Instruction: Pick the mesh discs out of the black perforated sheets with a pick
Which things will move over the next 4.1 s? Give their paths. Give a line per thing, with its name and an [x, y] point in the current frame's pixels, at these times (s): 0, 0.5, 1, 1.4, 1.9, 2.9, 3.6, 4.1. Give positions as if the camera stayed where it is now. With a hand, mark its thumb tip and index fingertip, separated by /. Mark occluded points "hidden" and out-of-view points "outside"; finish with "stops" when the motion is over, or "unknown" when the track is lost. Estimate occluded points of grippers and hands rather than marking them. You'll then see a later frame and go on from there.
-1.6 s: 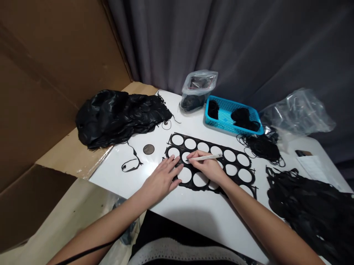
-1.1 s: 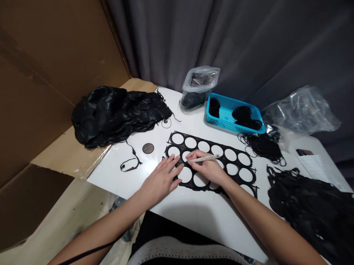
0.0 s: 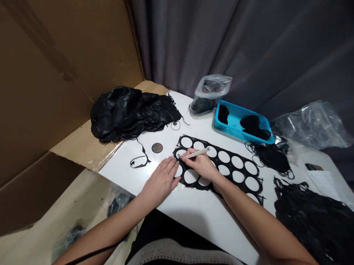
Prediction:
white pen-like pick: [195, 154] [193, 156] [216, 139] [193, 170] [192, 171] [346, 164] [343, 158] [277, 168]
black perforated sheet: [217, 168] [216, 167] [216, 170] [217, 176] [217, 177] [217, 168] [212, 163] [212, 162]
left hand: [181, 177]/[181, 163] [181, 177]/[181, 163] [178, 178]/[180, 167] [173, 193]/[175, 182] [173, 192]/[176, 182] [172, 167]/[170, 167] [187, 128]/[188, 129] [245, 181]/[248, 169]
right hand: [184, 158]/[185, 161] [183, 160]/[182, 163] [202, 140]/[205, 145] [179, 176]/[180, 179] [178, 176]/[179, 180] [297, 152]/[306, 160] [305, 155]/[302, 157] [260, 164]/[256, 164]

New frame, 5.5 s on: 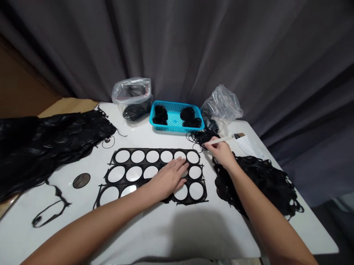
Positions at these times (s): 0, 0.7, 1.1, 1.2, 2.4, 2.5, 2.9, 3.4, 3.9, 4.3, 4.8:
white pen-like pick: [220, 140] [192, 158] [189, 161] [208, 136] [174, 168] [184, 144] [172, 147] [162, 158] [180, 141] [151, 154] [146, 163]
left hand: [184, 178]/[188, 166] [177, 179]/[178, 165] [176, 180]/[178, 165] [176, 180]/[177, 166] [163, 182]/[164, 167] [163, 182]/[164, 167] [155, 184]/[152, 167] [153, 187]/[151, 169] [153, 188]/[151, 170] [142, 188]/[136, 170] [143, 190]/[136, 170]
right hand: [206, 143]/[209, 147] [181, 161]/[182, 164] [188, 156]/[183, 157] [203, 138]/[200, 140] [172, 160]/[169, 162] [182, 146]/[180, 148] [163, 153]/[168, 157] [151, 166]/[152, 169] [176, 141]/[175, 143] [141, 160]/[144, 162] [135, 169]/[136, 172]

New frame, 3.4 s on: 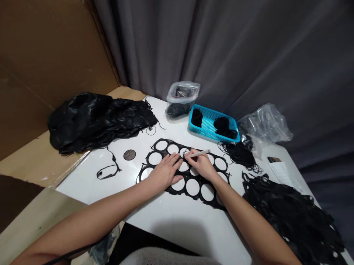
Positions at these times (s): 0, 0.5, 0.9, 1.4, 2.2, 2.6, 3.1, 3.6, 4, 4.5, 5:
white pen-like pick: [199, 154] [214, 144] [189, 147] [183, 153] [183, 141] [173, 148] [170, 146] [192, 142] [167, 163] [165, 164] [192, 157]
left hand: [182, 176]/[183, 161] [182, 177]/[183, 161] [173, 174]/[171, 157] [174, 176]/[171, 157] [165, 168]/[160, 155] [164, 168]/[160, 155] [163, 169]/[159, 155] [156, 173]/[156, 165] [155, 184]/[155, 170] [155, 184]/[154, 171] [165, 184]/[164, 170]
right hand: [186, 157]/[187, 160] [212, 143]/[209, 144] [179, 149]/[181, 152] [173, 155]/[173, 158] [174, 143]/[177, 148] [162, 151]/[162, 153] [167, 146]/[166, 148] [181, 143]/[184, 148] [156, 166]/[158, 170] [162, 160]/[159, 161] [180, 157]/[181, 161]

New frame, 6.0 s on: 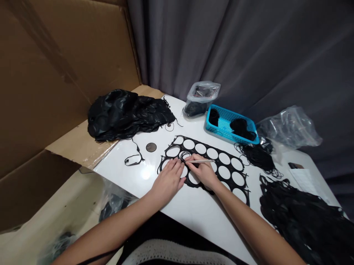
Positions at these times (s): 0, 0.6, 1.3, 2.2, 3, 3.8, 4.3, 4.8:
white pen-like pick: [201, 161] [200, 162] [225, 151] [204, 172] [230, 169] [255, 165] [237, 164] [229, 170]
left hand: [186, 176]/[185, 164] [185, 176]/[185, 164] [190, 174]/[191, 164] [194, 178]/[196, 167] [206, 183]/[209, 170] [224, 165]/[226, 150] [208, 164]/[214, 161] [201, 176]/[208, 168]
right hand: [187, 161]/[187, 165] [187, 161]/[187, 165] [213, 150]/[213, 154] [202, 164]/[198, 165] [215, 168]/[215, 171] [236, 165]/[240, 169] [222, 163]/[224, 169] [215, 168]/[217, 174]

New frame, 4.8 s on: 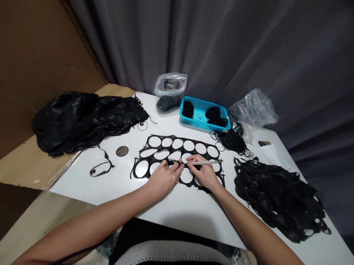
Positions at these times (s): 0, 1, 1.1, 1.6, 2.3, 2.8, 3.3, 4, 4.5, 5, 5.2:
white pen-like pick: [202, 163] [232, 152] [219, 157] [216, 163] [249, 145] [230, 165] [217, 173] [236, 186] [232, 188] [248, 167] [268, 163]
left hand: [178, 174]/[184, 165] [186, 167]/[187, 166] [191, 170]/[196, 163] [191, 175]/[197, 166] [191, 174]/[194, 166] [205, 178]/[208, 167] [204, 177]/[207, 167] [204, 194]/[207, 182] [203, 194]/[207, 182] [202, 194]/[206, 182] [203, 200]/[209, 188]
right hand: [189, 164]/[191, 170] [218, 152]/[218, 156] [208, 158]/[208, 161] [202, 163]/[202, 166] [239, 143]/[237, 144] [215, 164]/[215, 167] [218, 166]/[213, 164] [218, 181]/[216, 183] [216, 183]/[214, 186] [239, 164]/[235, 164] [247, 157]/[248, 163]

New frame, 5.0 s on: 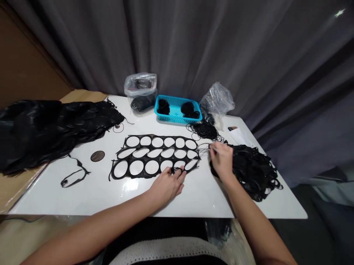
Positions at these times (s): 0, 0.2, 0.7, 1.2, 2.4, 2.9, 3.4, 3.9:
white pen-like pick: [217, 151] [231, 145] [194, 170] [195, 173] [188, 166] [182, 166] [180, 175] [186, 165]
black perforated sheet: [159, 155] [160, 157] [158, 158] [159, 158] [151, 167] [151, 167] [158, 162] [157, 161]
left hand: [182, 183]/[185, 172] [183, 188]/[187, 177] [174, 190]/[176, 176] [174, 187]/[176, 175] [172, 187]/[169, 155] [142, 165]/[144, 159] [159, 186]/[164, 178] [157, 189]/[163, 178]
right hand: [211, 150]/[208, 151] [215, 143]/[218, 148] [181, 174]/[181, 176] [182, 175]/[183, 178] [174, 178]/[184, 176] [168, 171]/[168, 171] [168, 176]/[169, 181] [183, 163]/[180, 163]

